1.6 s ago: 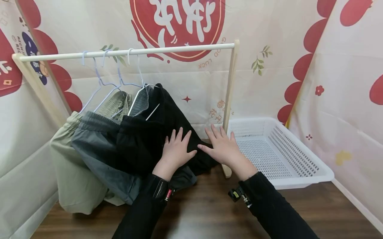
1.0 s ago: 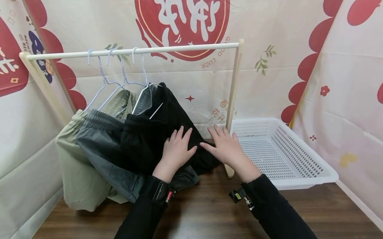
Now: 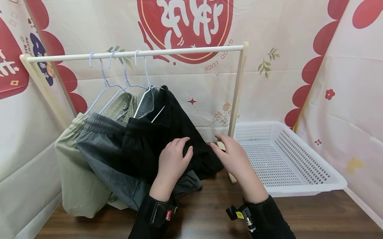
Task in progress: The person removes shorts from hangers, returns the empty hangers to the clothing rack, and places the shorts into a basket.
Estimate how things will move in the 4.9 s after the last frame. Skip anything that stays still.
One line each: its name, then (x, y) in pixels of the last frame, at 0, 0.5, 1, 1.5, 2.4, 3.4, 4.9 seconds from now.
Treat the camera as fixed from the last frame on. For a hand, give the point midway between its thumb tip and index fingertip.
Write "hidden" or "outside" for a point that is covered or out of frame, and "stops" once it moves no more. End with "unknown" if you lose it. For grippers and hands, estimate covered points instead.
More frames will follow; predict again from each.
black shorts: (160, 137) (160, 137) (160, 137) (160, 137) (160, 137) (160, 137) (165, 144)
white wire hanger: (149, 94) (149, 94) (149, 94) (149, 94) (149, 94) (149, 94) (161, 95)
left hand: (197, 143) (197, 142) (192, 139) (185, 138) (153, 132) (137, 124) (136, 128)
right hand: (218, 139) (218, 142) (218, 141) (219, 141) (219, 142) (218, 144) (215, 147)

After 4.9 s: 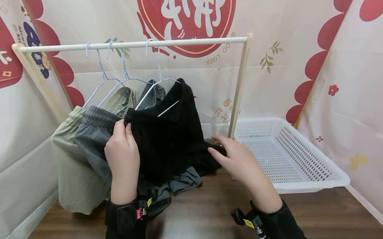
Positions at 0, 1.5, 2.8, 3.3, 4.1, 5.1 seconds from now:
black shorts: (165, 138) (176, 130) (175, 143) (175, 146) stops
white wire hanger: (160, 88) (172, 81) (179, 98) (187, 104) (187, 106) (191, 108)
left hand: (134, 122) (141, 103) (141, 122) (141, 123) (134, 124) (133, 125)
right hand: (216, 142) (220, 141) (228, 134) (231, 129) (239, 124) (241, 121)

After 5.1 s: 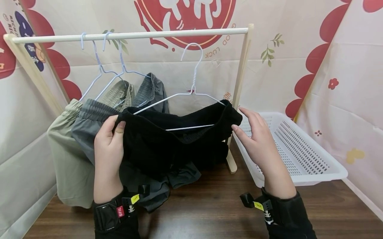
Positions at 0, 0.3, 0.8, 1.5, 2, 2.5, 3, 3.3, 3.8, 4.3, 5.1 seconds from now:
black shorts: (177, 143) (179, 146) (182, 148) (185, 152) (188, 151) (188, 155) (186, 159) (186, 159) (188, 157) (190, 155) (190, 152)
white wire hanger: (191, 102) (196, 106) (202, 110) (206, 118) (206, 117) (201, 118) (192, 125) (191, 125) (199, 119) (203, 117) (206, 113)
left hand: (132, 119) (134, 120) (137, 122) (139, 123) (140, 118) (140, 117) (143, 118) (144, 122) (138, 121) (142, 116) (139, 117)
right hand: (241, 116) (242, 115) (242, 115) (240, 125) (242, 124) (239, 125) (234, 128) (234, 129) (242, 124) (244, 122) (247, 120)

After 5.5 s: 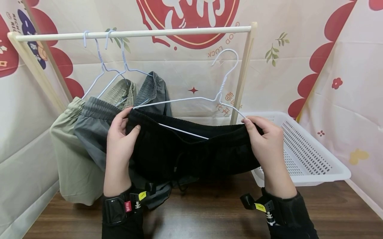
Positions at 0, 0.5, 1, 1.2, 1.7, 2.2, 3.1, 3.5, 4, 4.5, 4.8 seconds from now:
black shorts: (191, 150) (196, 153) (198, 157) (198, 157) (202, 160) (202, 162) (200, 168) (202, 172) (198, 174) stops
white wire hanger: (209, 110) (212, 104) (208, 108) (208, 109) (214, 104) (209, 110) (202, 118) (198, 122) (191, 122) (186, 114) (195, 116)
left hand: (142, 116) (154, 120) (161, 124) (162, 126) (167, 131) (170, 133) (145, 115) (140, 115) (125, 113) (119, 110) (127, 113)
right hand: (251, 119) (250, 119) (247, 120) (247, 121) (251, 119) (249, 123) (241, 131) (233, 135) (227, 135) (225, 126) (227, 135)

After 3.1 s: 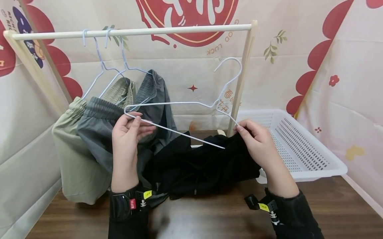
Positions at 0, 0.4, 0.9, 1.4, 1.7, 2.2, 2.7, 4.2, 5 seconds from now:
white wire hanger: (203, 116) (199, 120) (192, 121) (187, 113) (195, 115) (207, 118) (209, 122) (209, 96) (214, 82)
left hand: (146, 115) (141, 115) (127, 113) (121, 109) (129, 112) (129, 113) (129, 113) (134, 115) (153, 115)
right hand: (242, 129) (234, 133) (228, 133) (227, 124) (228, 134) (225, 133) (217, 129) (218, 100) (218, 82)

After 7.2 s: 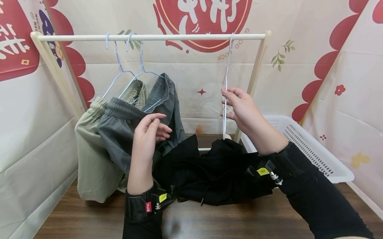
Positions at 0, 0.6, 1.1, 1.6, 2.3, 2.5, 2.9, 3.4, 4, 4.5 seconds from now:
left hand: (167, 116) (167, 116) (167, 116) (169, 116) (177, 120) (181, 123) (185, 126) (192, 138) (191, 149) (192, 158)
right hand: (227, 90) (232, 90) (246, 96) (251, 114) (254, 125) (250, 128) (245, 139) (246, 153) (247, 162) (248, 164)

